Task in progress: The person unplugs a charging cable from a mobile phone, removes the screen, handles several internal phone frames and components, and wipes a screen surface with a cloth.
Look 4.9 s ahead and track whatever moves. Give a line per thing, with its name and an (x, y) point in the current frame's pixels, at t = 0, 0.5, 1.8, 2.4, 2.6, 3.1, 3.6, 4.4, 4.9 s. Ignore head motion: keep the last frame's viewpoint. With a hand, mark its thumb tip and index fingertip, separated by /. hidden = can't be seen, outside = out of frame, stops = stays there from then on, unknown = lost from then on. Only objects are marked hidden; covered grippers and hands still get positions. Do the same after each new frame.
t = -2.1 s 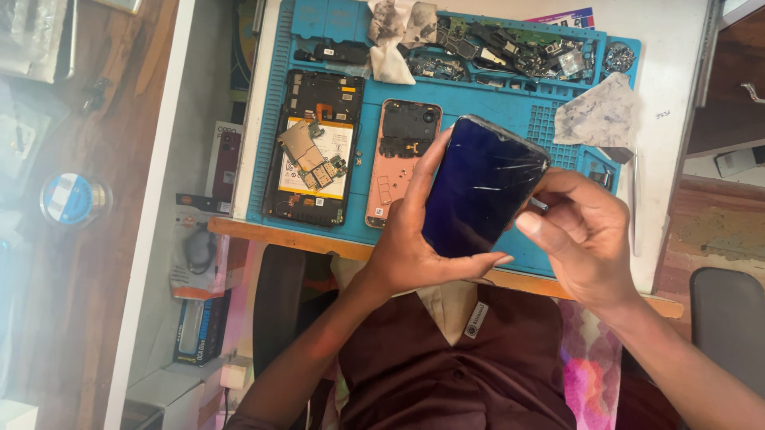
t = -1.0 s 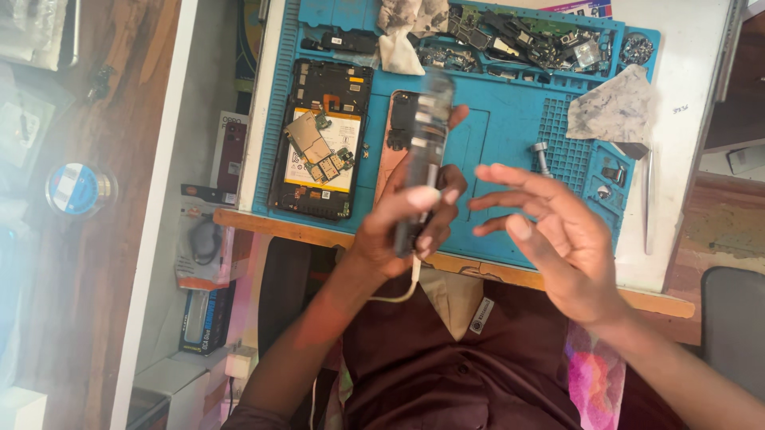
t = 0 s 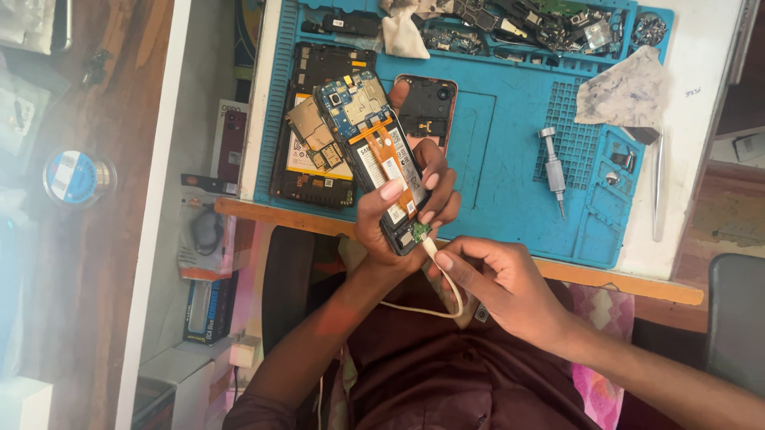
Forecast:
black phone with cracked screen: (374, 161) (369, 167) (364, 125) (426, 136) (417, 146) (413, 146) (413, 142) (419, 141) (470, 152)
white charging cable: (454, 305) (439, 315) (291, 371) (291, 371) (291, 371) (291, 371) (291, 371) hidden hidden
left hand: (390, 182)/(400, 96) (363, 175)/(396, 104) (404, 154)/(336, 64) (381, 138)/(369, 75) (366, 123)/(371, 93) (373, 134)/(370, 141) (391, 146)/(379, 157) (404, 159)/(389, 174) (437, 185)/(428, 183)
right hand: (443, 261)/(432, 280) (438, 277)/(424, 283) (466, 222)/(457, 202) (444, 198)/(445, 161) (442, 197)/(444, 163) (435, 195)/(437, 167) (429, 193)/(441, 168) (400, 200)/(450, 112) (467, 213)/(508, 107)

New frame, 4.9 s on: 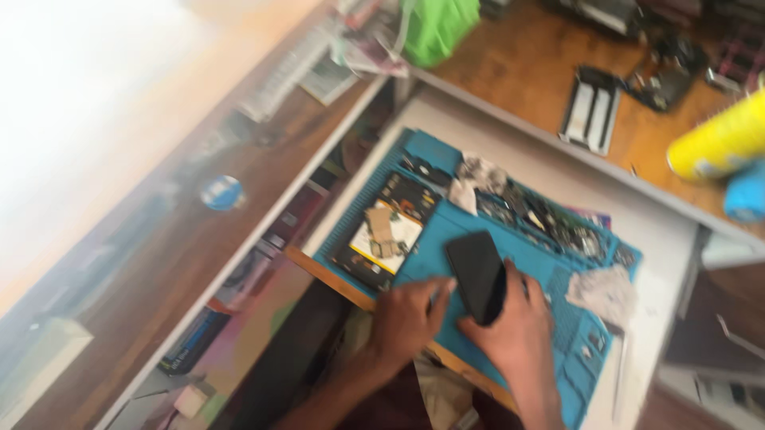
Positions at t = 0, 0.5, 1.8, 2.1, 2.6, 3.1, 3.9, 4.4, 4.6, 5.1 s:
black phone with cracked screen: (478, 276) (480, 256) outside outside outside outside (507, 29) (519, 36) stops
right hand: (464, 321)/(512, 255) (478, 295)/(502, 226) outside outside outside outside (523, 68)/(523, 11) (531, 72)/(529, 15) (535, 76)/(525, 19) (534, 67)/(527, 9)

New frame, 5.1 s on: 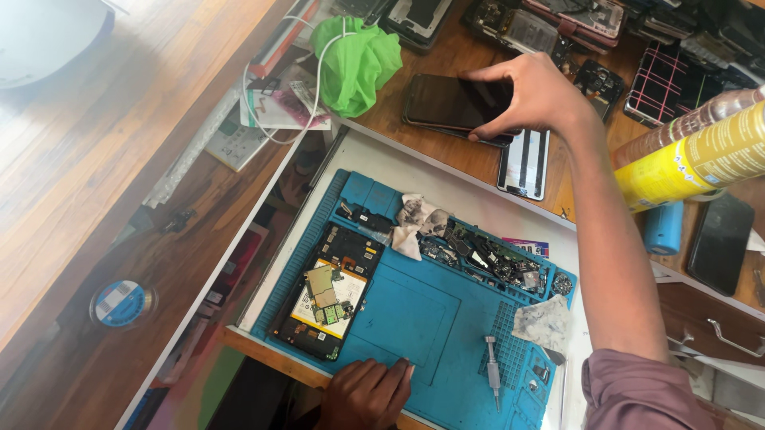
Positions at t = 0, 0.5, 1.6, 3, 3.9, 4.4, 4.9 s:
black phone with cracked screen: (460, 102) (486, 68) outside hidden hidden hidden hidden
black screen panel with copper back: (454, 124) (455, 114) (455, 114) (438, 91) (442, 336) (422, 405) (455, 402)
teal phone frame: hidden hidden hidden (396, 91) (403, 300) (463, 367) (456, 347)
right hand: (478, 137)/(467, 75) (497, 109)/(495, 42) (566, 34)/outside (450, 133)/(439, 63) (433, 368)/(457, 329) outside outside

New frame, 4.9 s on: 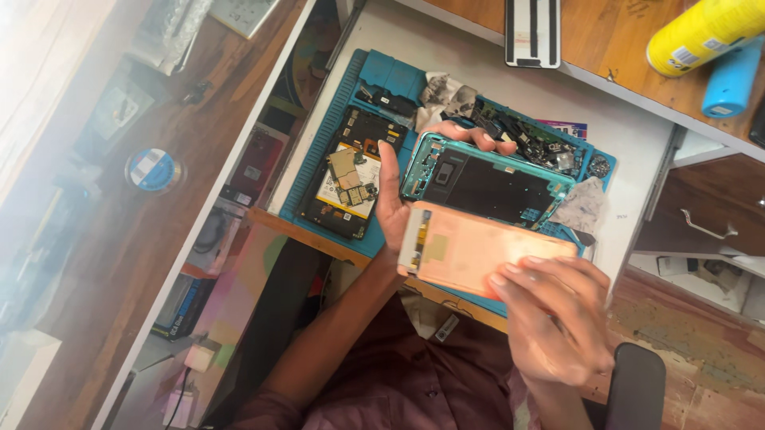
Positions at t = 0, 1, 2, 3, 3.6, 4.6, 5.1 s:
black screen panel with copper back: (484, 253) (657, 226) (468, 245) (439, 236) (429, 241) (436, 235) (432, 226)
teal phone frame: (488, 183) (452, 212) (486, 224) stops
stained white wiping cloth: (582, 205) (582, 205) (582, 205) (479, 218) (445, 185) (455, 207) (391, 261)
left hand: (384, 142)/(456, 148) (435, 194)/(416, 186) (430, 183)/(465, 193) (433, 202)/(474, 176) (422, 192)/(463, 174) (418, 205)/(456, 166) (411, 185)/(442, 155)
right hand: (493, 278)/(499, 277) (611, 249)/(608, 257) (500, 301)/(513, 233) (493, 214)/(497, 207) (440, 203)/(437, 190) (448, 228)/(447, 216) (404, 287)/(396, 270)

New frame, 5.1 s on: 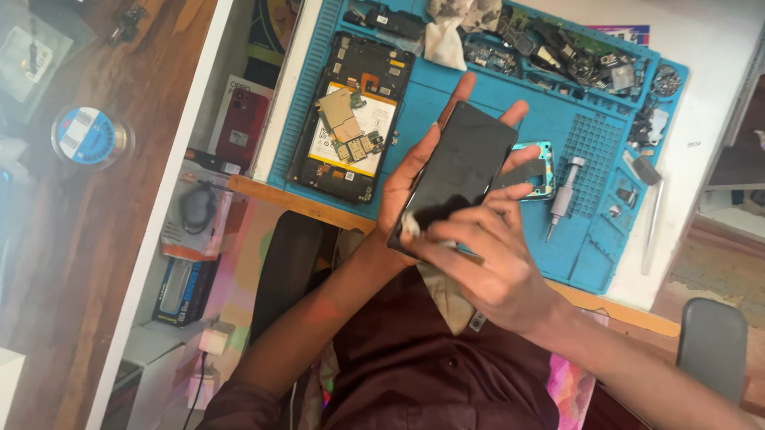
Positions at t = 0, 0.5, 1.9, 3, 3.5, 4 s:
black screen panel with copper back: (454, 179) (445, 179) (467, 149) (448, 144) (382, 104) (409, 110)
teal phone frame: (528, 171) (528, 171) (528, 171) (528, 171) (500, 171) (561, 166)
stained white wiping cloth: (412, 227) (615, 125) (644, 92) stops
left hand: (432, 124)/(471, 78) (416, 119)/(454, 79) (463, 142)/(470, 110) (392, 115)/(482, 123) (323, 83)/(403, 57) (359, 80)/(443, 72)
right hand: (432, 259)/(420, 238) (627, 143)/(618, 143) (511, 221)/(495, 186) (534, 200)/(549, 159) (519, 210)/(568, 149) (615, 172)/(613, 154)

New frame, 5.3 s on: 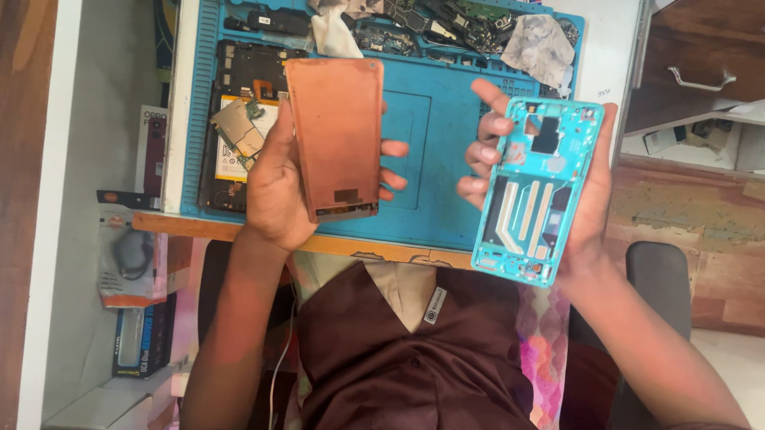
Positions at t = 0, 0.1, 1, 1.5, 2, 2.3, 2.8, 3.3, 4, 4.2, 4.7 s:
black screen panel with copper back: (336, 137) (326, 130) (320, 126) (320, 128) (321, 128) (317, 127) (308, 136) (339, 138) (426, 165) (438, 166) (475, 140)
teal phone frame: (537, 191) (534, 195) (506, 206) (507, 211) (508, 212) (482, 159) (470, 145) (443, 162) (431, 252) (425, 246) (416, 158)
left hand: (272, 100)/(375, 100) (264, 97)/(366, 93) (259, 95)/(353, 84) (258, 96)/(354, 86) (258, 94)/(354, 86) (252, 95)/(345, 78) (276, 122)/(340, 76) (335, 156)/(354, 90) (417, 187)/(390, 136) (420, 185)/(397, 144) (403, 176)/(406, 129)
right hand: (619, 102)/(485, 96) (619, 105)/(474, 99) (587, 120)/(454, 121) (589, 123)/(452, 123) (596, 130)/(456, 116) (504, 158)/(502, 87) (499, 149)/(510, 82) (472, 159)/(482, 98) (468, 179)/(451, 167) (459, 182)/(448, 167) (498, 154)/(486, 137)

